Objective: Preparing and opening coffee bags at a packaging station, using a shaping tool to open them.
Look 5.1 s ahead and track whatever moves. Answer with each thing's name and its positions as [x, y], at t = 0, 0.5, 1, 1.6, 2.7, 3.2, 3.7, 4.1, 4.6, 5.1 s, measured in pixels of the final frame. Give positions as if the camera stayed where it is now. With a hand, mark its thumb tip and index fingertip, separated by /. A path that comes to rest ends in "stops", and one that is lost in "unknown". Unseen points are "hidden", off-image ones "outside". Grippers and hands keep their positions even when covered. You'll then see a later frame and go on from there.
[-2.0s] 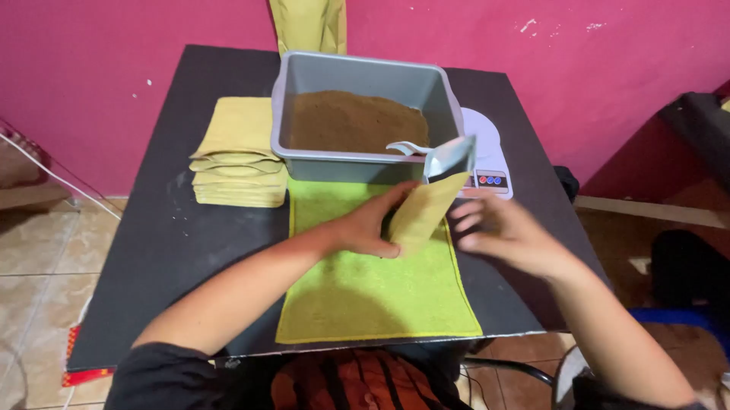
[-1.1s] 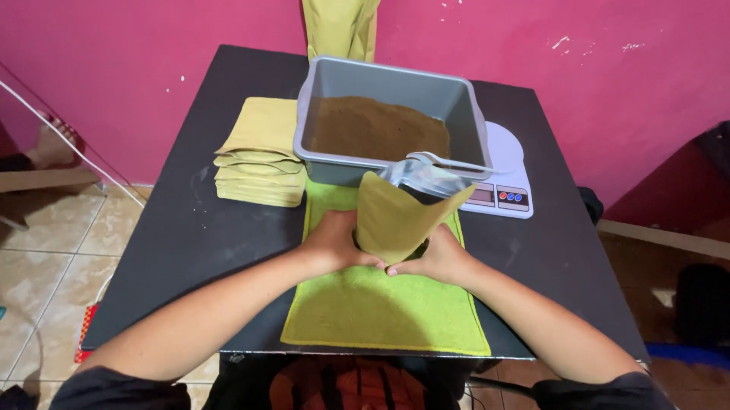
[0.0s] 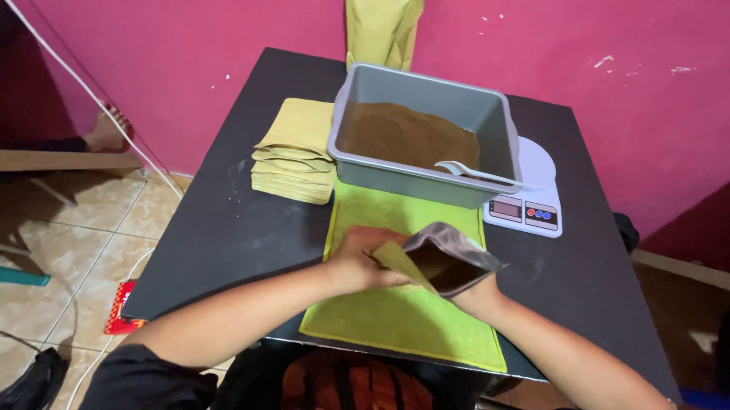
kraft coffee pouch with foil lining: [436, 262] [448, 289] [452, 292] [455, 264] [435, 234] [427, 224] [444, 230] [460, 255] [458, 234] [453, 237]
left hand: [415, 278]/[416, 249] [419, 271]/[422, 263] [422, 288]/[424, 270] [441, 286]/[440, 252] [417, 251]/[415, 231] [400, 241]/[394, 238] [394, 264]/[382, 249] [387, 270]/[391, 243] [389, 269]/[386, 246] [389, 265]/[392, 247]
right hand: [389, 278]/[413, 242] [448, 269]/[448, 276] [444, 292]/[449, 276] [470, 293]/[476, 263] [434, 252]/[442, 245] [406, 268]/[411, 245] [414, 288]/[416, 235] [399, 287]/[415, 245] [411, 287]/[432, 232] [422, 282]/[427, 254]

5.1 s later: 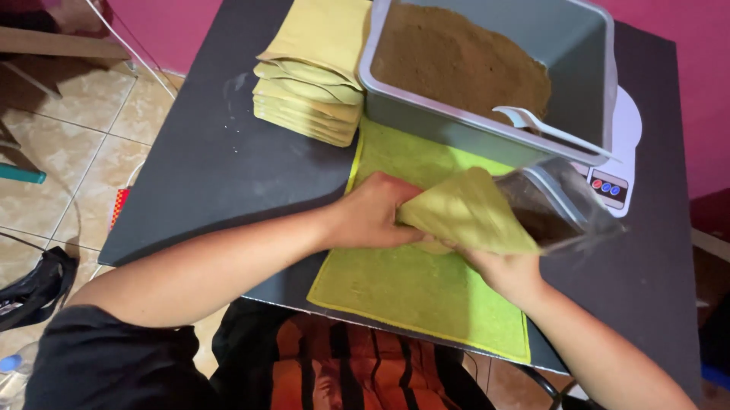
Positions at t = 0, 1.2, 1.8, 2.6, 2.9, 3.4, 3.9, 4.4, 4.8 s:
kraft coffee pouch with foil lining: [502, 213] [484, 206] [473, 187] outside outside outside outside outside outside
left hand: [421, 242]/[427, 219] [454, 223]/[438, 204] [413, 153]/[382, 188] [591, 110]/outside [640, 39]/outside outside outside outside outside
right hand: [450, 254]/[461, 223] [480, 217]/[505, 186] [430, 260]/[433, 239] outside outside outside outside outside outside

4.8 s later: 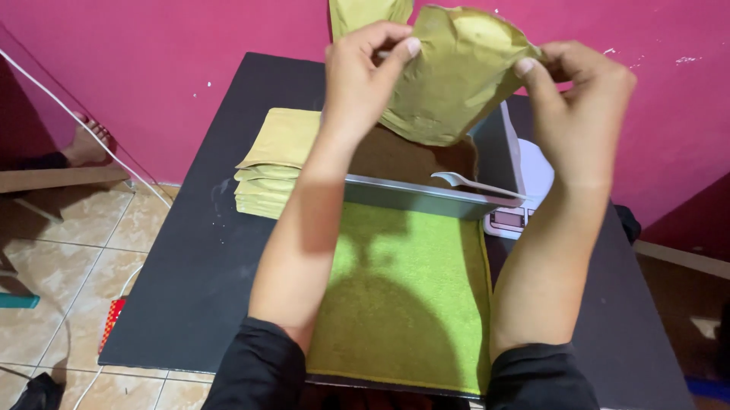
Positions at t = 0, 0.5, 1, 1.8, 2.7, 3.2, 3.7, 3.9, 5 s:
kraft coffee pouch with foil lining: [454, 77] [456, 84] [464, 93] [511, 92] [488, 103] [394, 111] [258, 135] [300, 281] [322, 297]
left hand: [415, 42]/[420, 40] [442, 67]/[449, 67] [457, 76]/[449, 42] [454, 115]/[461, 93] [420, 90]/[407, 78] [391, 67]/[384, 87] [225, 142]/[236, 89] [279, 249]/[314, 220] [366, 345]/[371, 336]
right hand: [523, 58]/[519, 58] [501, 61]/[486, 57] [531, 64]/[531, 70] [565, 75]/[594, 60] [556, 118]/[560, 106] [435, 186]/[415, 141] [549, 235]/[554, 123] [495, 257]/[474, 189] [402, 374]/[396, 327]

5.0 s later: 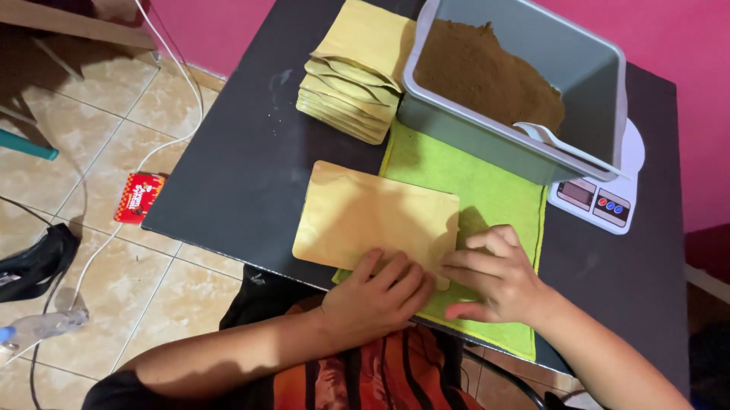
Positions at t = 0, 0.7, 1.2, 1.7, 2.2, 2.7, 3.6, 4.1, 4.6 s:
kraft coffee pouch with foil lining: [376, 224] [376, 225] [373, 226] [373, 223] [373, 224] [374, 224] [387, 230] [338, 99] hidden
stack of flat kraft pouches: [355, 74] [355, 74] [355, 74] [355, 74] [355, 74] [355, 74] [355, 74] [362, 73] [370, 72]
left hand: [417, 283]/[424, 276] [418, 291]/[426, 280] [417, 294]/[428, 282] [414, 296]/[426, 278] [411, 294]/[425, 279] [411, 337]/[433, 271] [372, 271]/[394, 223] [278, 82]/[280, 65] [356, 70]/[334, 56]
right hand: [443, 319]/[444, 273] [459, 316]/[437, 255] [427, 261]/[432, 216] [445, 258]/[442, 217] [457, 320]/[444, 262] [424, 330]/[433, 281] [432, 307]/[421, 262] [447, 303]/[444, 271] [452, 297]/[451, 270]

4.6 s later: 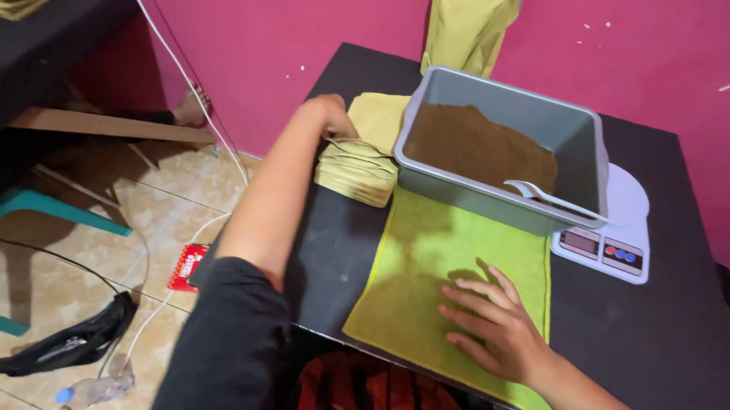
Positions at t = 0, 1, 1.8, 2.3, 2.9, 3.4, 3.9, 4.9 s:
stack of flat kraft pouches: [365, 148] [487, 223] [479, 236] [356, 151] [352, 139] stops
filled kraft stand-up pouch: [469, 34] [469, 34] [469, 34] [469, 34] [468, 22] outside [454, 243] [446, 244]
left hand: [354, 147]/[338, 139] [434, 248]/[419, 182] [433, 254]/[417, 230] [348, 137]/[350, 129] [523, 33]/outside outside [442, 186]/[444, 199] [431, 255]/[476, 246]
right hand: [444, 339]/[439, 311] [462, 292]/[494, 229] [449, 287]/[456, 277] [429, 306]/[428, 267] [449, 294]/[436, 299] [431, 284]/[442, 281] [492, 304]/[491, 253] [506, 301]/[484, 239]

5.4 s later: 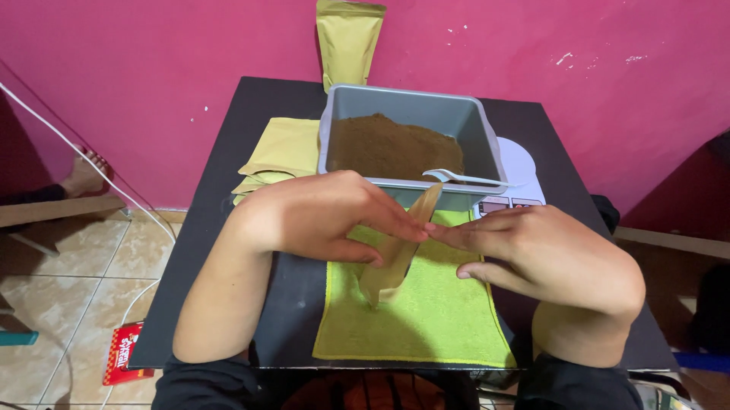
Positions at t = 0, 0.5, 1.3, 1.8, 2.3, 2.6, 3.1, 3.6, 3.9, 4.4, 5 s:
filled kraft stand-up pouch: [398, 247] [399, 245] [394, 253] [409, 261] [425, 261] [440, 259] [493, 258] [495, 265] [486, 282] [474, 273] [450, 249]
left hand: [381, 262]/[431, 240] [383, 261]/[428, 241] [396, 252]/[428, 249] [431, 267]/[457, 266] [450, 249]/[451, 258] [455, 246]/[450, 252] [464, 262]/[459, 276] [465, 271]/[453, 268] [465, 269]/[447, 280] [439, 254]/[434, 253] [428, 249]/[412, 251]
right hand: [464, 275]/[431, 233] [467, 272]/[432, 227] [436, 229]/[437, 239] [463, 237]/[460, 241] [469, 230]/[466, 235] [469, 222]/[461, 232] [519, 242]/[495, 261] [480, 236]/[475, 254] [497, 252]/[472, 260] [507, 290]/[470, 267] [457, 255]/[466, 238]

